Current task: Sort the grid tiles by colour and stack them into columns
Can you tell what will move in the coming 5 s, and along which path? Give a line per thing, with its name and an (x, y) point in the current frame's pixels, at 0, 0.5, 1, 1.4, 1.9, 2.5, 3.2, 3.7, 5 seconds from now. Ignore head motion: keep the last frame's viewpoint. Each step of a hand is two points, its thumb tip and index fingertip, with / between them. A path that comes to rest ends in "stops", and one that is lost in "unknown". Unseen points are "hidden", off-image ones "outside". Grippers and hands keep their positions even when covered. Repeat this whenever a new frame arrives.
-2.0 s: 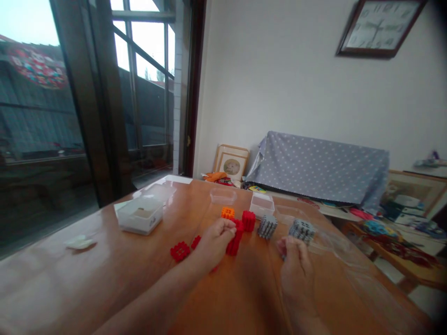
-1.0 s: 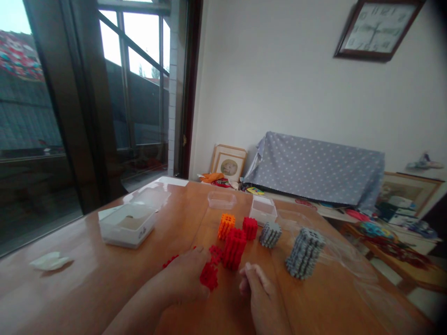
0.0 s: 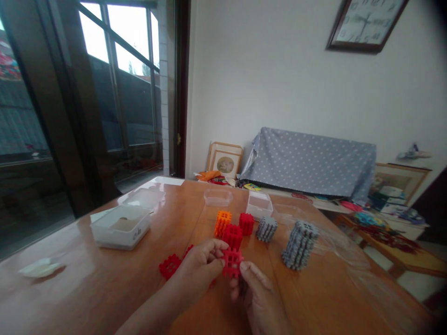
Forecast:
red grid tile: (233, 262) (231, 262) (228, 259) (226, 260) (235, 227) (230, 230) (232, 230) (232, 230) hidden
red grid tile: (210, 254) (210, 254) (210, 254) (210, 254) (210, 254) (210, 254) (210, 252) (211, 234) (222, 237)
left hand: (224, 262)/(229, 252) (225, 257)/(228, 252) (222, 251)/(224, 246) (219, 254)/(222, 248) (207, 236)/(209, 238) (201, 233)/(203, 236) (210, 260)/(211, 245) (210, 245)/(208, 219) (223, 246)/(220, 248)
right hand: (243, 262)/(234, 275) (244, 263)/(235, 276) (235, 274)/(244, 243) (232, 275)/(236, 248) (240, 235)/(243, 222) (241, 233)/(243, 220) (256, 238)/(253, 233) (243, 250)/(239, 257) (243, 247)/(235, 247)

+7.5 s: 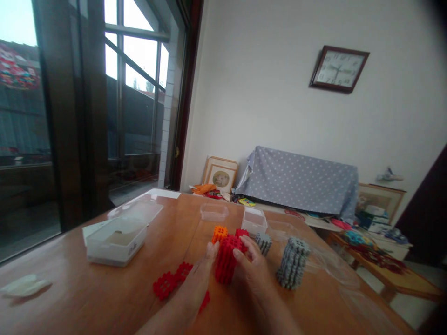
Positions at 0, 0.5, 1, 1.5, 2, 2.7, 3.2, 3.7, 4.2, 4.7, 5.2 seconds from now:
solid red tile: (205, 301) (205, 301) (205, 301) (194, 301) (201, 291) (226, 263) (223, 264) (226, 268) (233, 255) (245, 228) (244, 231)
left hand: (210, 247)/(219, 243) (211, 246)/(223, 244) (199, 238)/(212, 240) (186, 233)/(194, 238) (193, 235)/(195, 240) (218, 253)/(217, 266) (213, 253)/(213, 265) (219, 258)/(217, 270) (217, 251)/(218, 260) (197, 237)/(199, 244) (196, 237)/(198, 243)

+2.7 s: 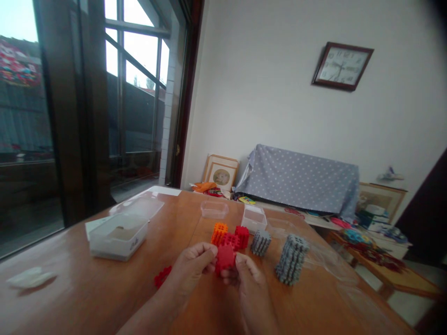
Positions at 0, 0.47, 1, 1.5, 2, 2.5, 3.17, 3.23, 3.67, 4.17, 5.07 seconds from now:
solid red tile: (226, 258) (222, 258) (226, 262) (232, 250) (245, 225) (243, 227) stops
red grid tile: (186, 266) (186, 266) (186, 266) (186, 266) (186, 266) (186, 266) (186, 266) (186, 266) (188, 265) (190, 255) (213, 269)
left hand: (218, 248)/(217, 261) (213, 248)/(213, 260) (218, 253)/(217, 265) (217, 246)/(218, 255) (198, 233)/(200, 240) (196, 232)/(199, 238) (192, 230)/(193, 235) (191, 232)/(191, 236) (192, 275)/(191, 260) (185, 253)/(184, 262) (215, 256)/(210, 257)
right hand: (238, 255)/(229, 256) (230, 272)/(236, 242) (226, 279)/(230, 247) (236, 263)/(238, 239) (244, 228)/(248, 221) (242, 231)/(245, 228) (258, 222)/(257, 217) (260, 225)/(257, 222) (209, 287)/(207, 301) (212, 292)/(211, 304) (223, 278)/(221, 277)

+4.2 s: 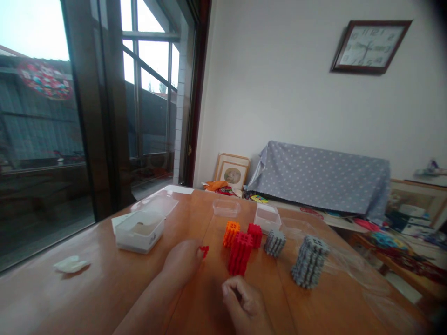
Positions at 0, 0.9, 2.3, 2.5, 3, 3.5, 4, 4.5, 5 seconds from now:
red grid tile: (204, 251) (227, 267) (238, 259) (238, 262) (238, 264) (256, 238) (252, 233) (266, 221) (266, 223)
left hand: (199, 249)/(198, 257) (228, 253)/(223, 254) (237, 256)/(232, 267) (236, 255)/(233, 268) (230, 246)/(236, 266) (224, 238)/(227, 254) (219, 235)/(224, 247) (209, 229)/(213, 238) (208, 229)/(212, 237)
right hand: (226, 289)/(225, 301) (236, 276)/(235, 275) (245, 272)/(249, 249) (242, 276)/(246, 250) (241, 278)/(244, 254) (260, 246)/(265, 233) (255, 241)/(258, 228) (269, 228)/(273, 219) (268, 230)/(273, 219)

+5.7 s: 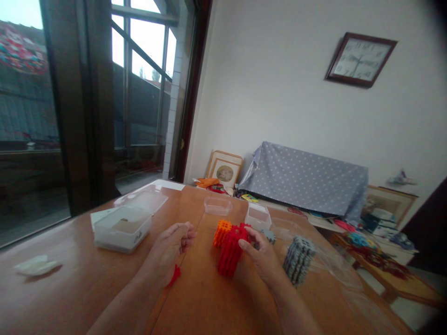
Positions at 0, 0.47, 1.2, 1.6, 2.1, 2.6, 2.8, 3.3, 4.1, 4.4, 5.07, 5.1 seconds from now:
red grid tile: (174, 275) (174, 275) (160, 279) (167, 273) (225, 253) (228, 251) (223, 251) (223, 262) (231, 250) stops
left hand: (191, 224)/(193, 230) (190, 223)/(192, 229) (173, 218)/(175, 222) (178, 220)/(180, 223) (206, 231)/(209, 241) (217, 244)/(218, 255) (214, 242)/(213, 252) (215, 246)/(216, 256) (220, 252)/(222, 253) (220, 252)/(220, 254) (223, 255)/(220, 257) (222, 255)/(220, 257)
right hand: (242, 240)/(244, 228) (249, 238)/(249, 228) (170, 290)/(175, 279) (171, 284)/(175, 286) (238, 257)/(228, 264) (230, 260)/(220, 266) (232, 261)/(225, 260) (228, 275)/(231, 247) (234, 265)/(241, 241) (233, 266)/(241, 240) (239, 260)/(240, 243) (238, 261)/(240, 242)

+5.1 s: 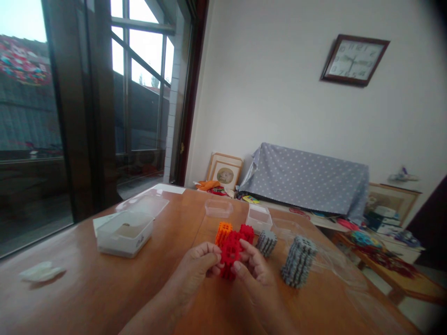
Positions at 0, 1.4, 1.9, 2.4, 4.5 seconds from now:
red grid tile: (231, 250) (236, 236) stops
right hand: (239, 262)/(241, 243) (248, 241)/(248, 229) (252, 240)/(246, 230) (260, 245)/(241, 239) (251, 247)/(234, 237)

